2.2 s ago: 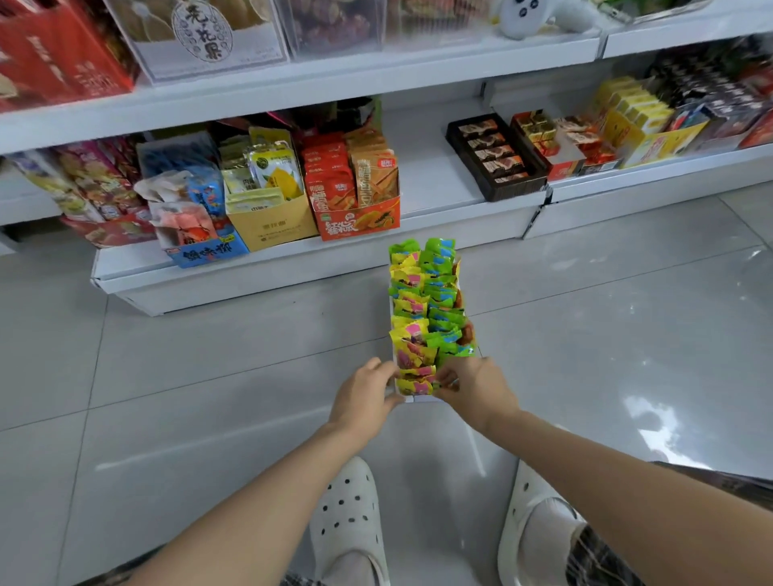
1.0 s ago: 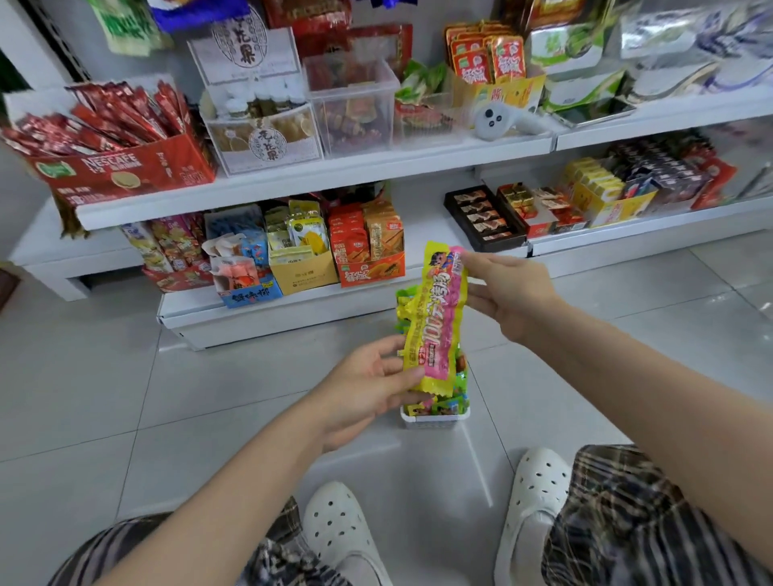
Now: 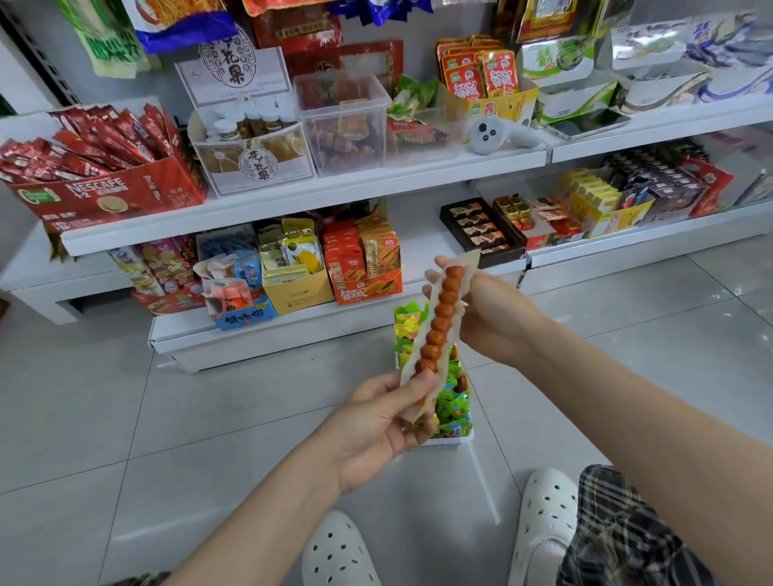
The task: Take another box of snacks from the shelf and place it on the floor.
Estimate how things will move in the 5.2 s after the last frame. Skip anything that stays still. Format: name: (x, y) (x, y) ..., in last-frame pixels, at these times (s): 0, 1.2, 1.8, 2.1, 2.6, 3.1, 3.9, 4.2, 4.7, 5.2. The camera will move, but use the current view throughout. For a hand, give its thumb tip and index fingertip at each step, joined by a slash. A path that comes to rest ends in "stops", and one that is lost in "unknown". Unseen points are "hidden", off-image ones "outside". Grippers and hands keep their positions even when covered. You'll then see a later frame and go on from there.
yellow and pink sausage packet: (438, 329) (436, 341) (437, 374) (447, 392) (447, 401) (425, 420) hidden hidden hidden hidden
yellow and pink sausage packet: hidden hidden hidden hidden hidden hidden (416, 413) (423, 398) (427, 345) (424, 342)
left hand: (431, 376)/(442, 377) (421, 374)/(428, 357) (422, 411)/(418, 397) (410, 445)/(403, 428) (419, 425)/(413, 419) (413, 414)/(402, 412) (409, 416)/(398, 389) (414, 384)/(405, 349) (412, 390)/(418, 365) (390, 356)/(415, 373)
right hand: (439, 273)/(424, 270) (470, 283)/(451, 281) (471, 354)/(477, 352) (473, 376)/(465, 371) (478, 388)/(472, 382) (447, 420)/(443, 416) (416, 435)/(420, 429) (430, 401)/(433, 386) (441, 293)/(446, 294) (444, 297)/(440, 296)

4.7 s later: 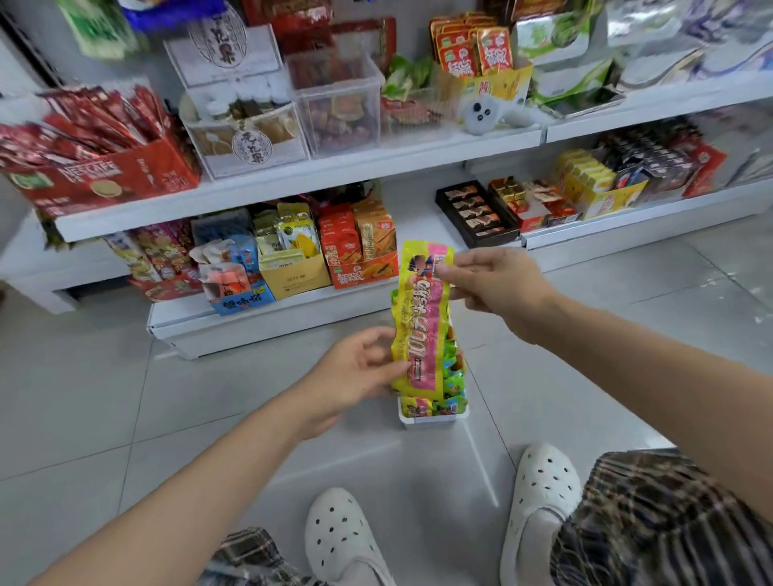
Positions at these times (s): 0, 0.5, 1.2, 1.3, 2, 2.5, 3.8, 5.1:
yellow and pink sausage packet: (423, 320) (419, 318) (442, 307) (438, 309) (443, 310) (439, 329) (428, 381) (415, 394)
left hand: (408, 364)/(414, 341) (386, 331)/(411, 347) (442, 383)/(439, 327) (437, 389)/(434, 330) (426, 350)/(433, 340) (407, 362)/(402, 344) (398, 415)/(390, 387) (399, 419)/(410, 398)
right hand: (435, 269)/(441, 271) (439, 274)/(435, 273) (462, 248)/(443, 257) (458, 250)/(439, 257) (465, 245)/(442, 258) (466, 303)/(473, 308) (445, 359)/(443, 355) (425, 381)/(424, 379)

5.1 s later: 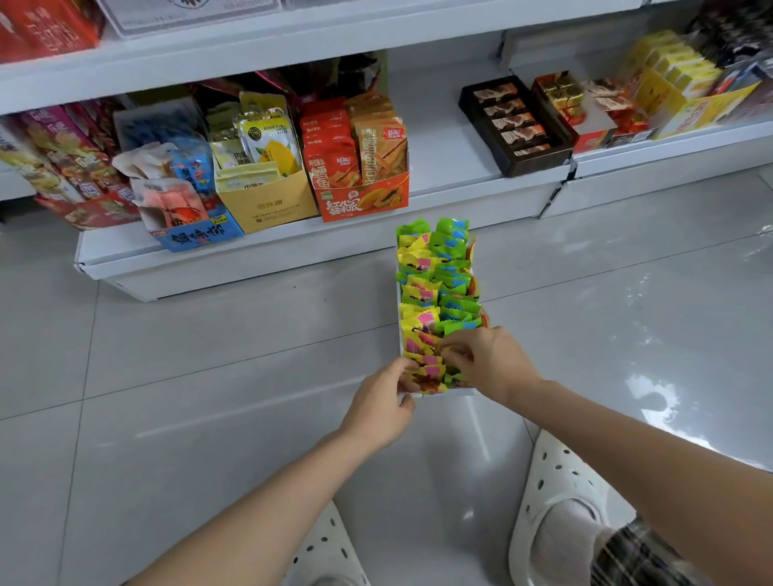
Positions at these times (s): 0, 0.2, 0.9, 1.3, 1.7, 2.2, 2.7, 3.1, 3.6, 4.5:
yellow and pink sausage packet: hidden (420, 348) (477, 303) (499, 305) (466, 305) (488, 247) (473, 270) (497, 250) (463, 277) (432, 354)
left hand: (404, 397)/(419, 370) (405, 395)/(417, 370) (413, 421)/(414, 376) (455, 388)/(451, 338) (448, 389)/(454, 379) (437, 326)/(466, 309) (463, 367)/(423, 287) (424, 309)/(456, 301) (408, 323)/(378, 288) (414, 413)/(420, 370)
right hand: (441, 351)/(438, 347) (429, 353)/(429, 343) (501, 240)/(514, 248) (556, 204)/(562, 215) (532, 206)/(529, 184) (570, 167)/(583, 153) (558, 176)/(513, 188) (576, 178)/(557, 142) (523, 254)/(515, 265) (450, 345)/(431, 340)

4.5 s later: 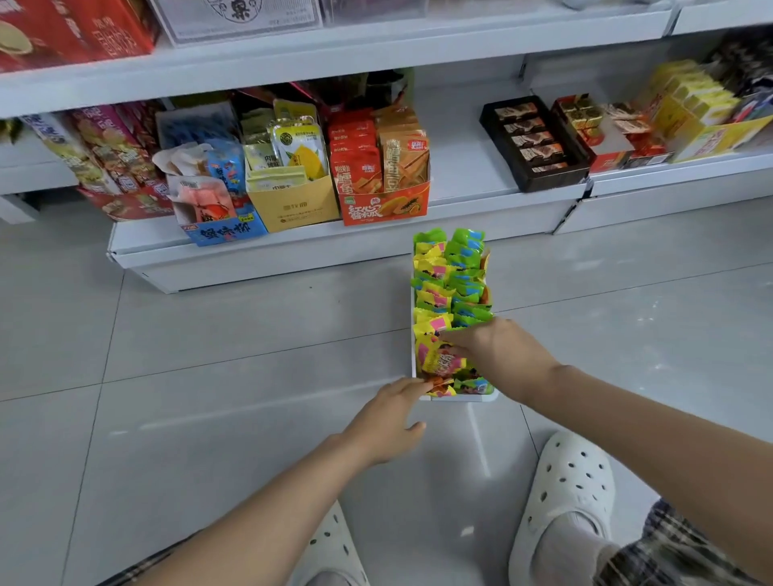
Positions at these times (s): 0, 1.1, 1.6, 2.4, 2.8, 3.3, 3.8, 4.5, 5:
yellow and pink sausage packet: hidden (431, 350) (443, 350) (501, 291) (519, 260) (557, 252) (518, 254) (559, 282) (537, 271)
left hand: (423, 415)/(430, 374) (428, 391)/(431, 379) (432, 401)/(433, 378) (467, 396)/(474, 359) (450, 381)/(456, 351) (518, 352)/(503, 299) (484, 386)/(465, 279) (504, 350)/(487, 302) (416, 365)/(419, 333)
right hand: (461, 350)/(444, 344) (443, 348)/(443, 342) (465, 345)/(473, 348) (583, 186)/(585, 199) (616, 167)/(629, 172) (609, 132)/(581, 140) (600, 163)/(556, 172) (689, 119)/(578, 182) (555, 244)/(543, 245)

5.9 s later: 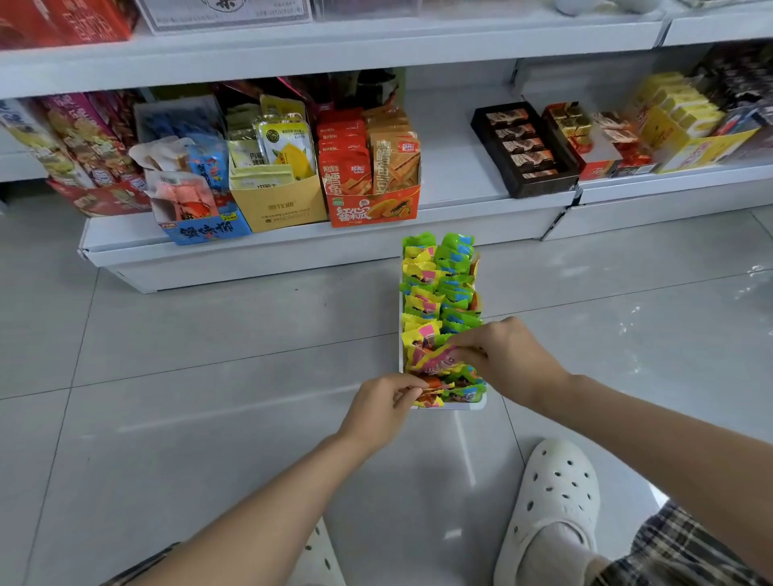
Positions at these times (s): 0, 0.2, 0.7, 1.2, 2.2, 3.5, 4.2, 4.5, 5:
yellow and pink sausage packet: hidden hidden hidden (423, 355) (562, 265) (513, 259) (521, 274) (542, 259) (525, 288)
left hand: (416, 384)/(426, 381) (414, 386)/(419, 385) (403, 388)/(408, 388) (410, 383)/(414, 380) (416, 384)/(416, 368) (468, 389)/(475, 302) (445, 336)/(433, 303) (380, 325)/(398, 298) (422, 374)/(435, 323)
right hand: (452, 349)/(445, 349) (432, 358)/(426, 354) (445, 359)/(437, 364) (426, 345)/(436, 335) (611, 191)/(624, 203) (599, 167)/(558, 175) (641, 157)/(564, 213) (578, 237)/(567, 251) (551, 267)/(544, 277)

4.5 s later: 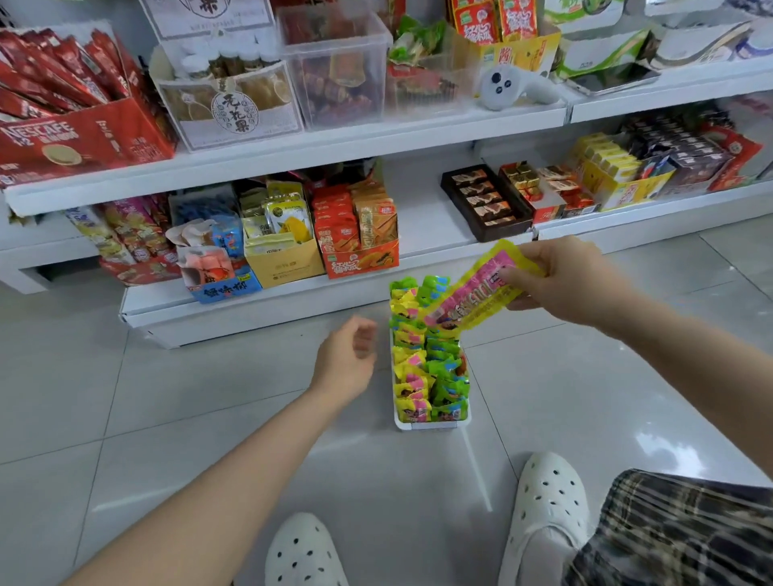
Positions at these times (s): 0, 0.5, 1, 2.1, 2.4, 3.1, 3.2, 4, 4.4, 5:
yellow and pink sausage packet: (478, 290) (478, 313) (432, 355) (414, 380) hidden hidden hidden hidden hidden hidden
yellow and pink sausage packet: hidden hidden hidden hidden (406, 364) (444, 310) (452, 300) (423, 299) (443, 288) (440, 300)
left hand: (369, 354)/(382, 330) (411, 396)/(420, 352) (392, 422)/(417, 391) (394, 413)/(415, 391) (392, 419)/(415, 390) (424, 387)/(409, 363) (426, 365)/(407, 338) (367, 315)/(400, 325) (425, 347)/(439, 332) (377, 312)/(433, 326)
right hand: (501, 272)/(495, 283) (495, 296)/(491, 304) (448, 339)/(445, 345) (418, 376)/(409, 375) (414, 378)/(405, 368) (457, 284)/(467, 288) (468, 260)/(476, 267) (472, 236)/(486, 242) (490, 220)/(480, 228) (488, 232)/(471, 236)

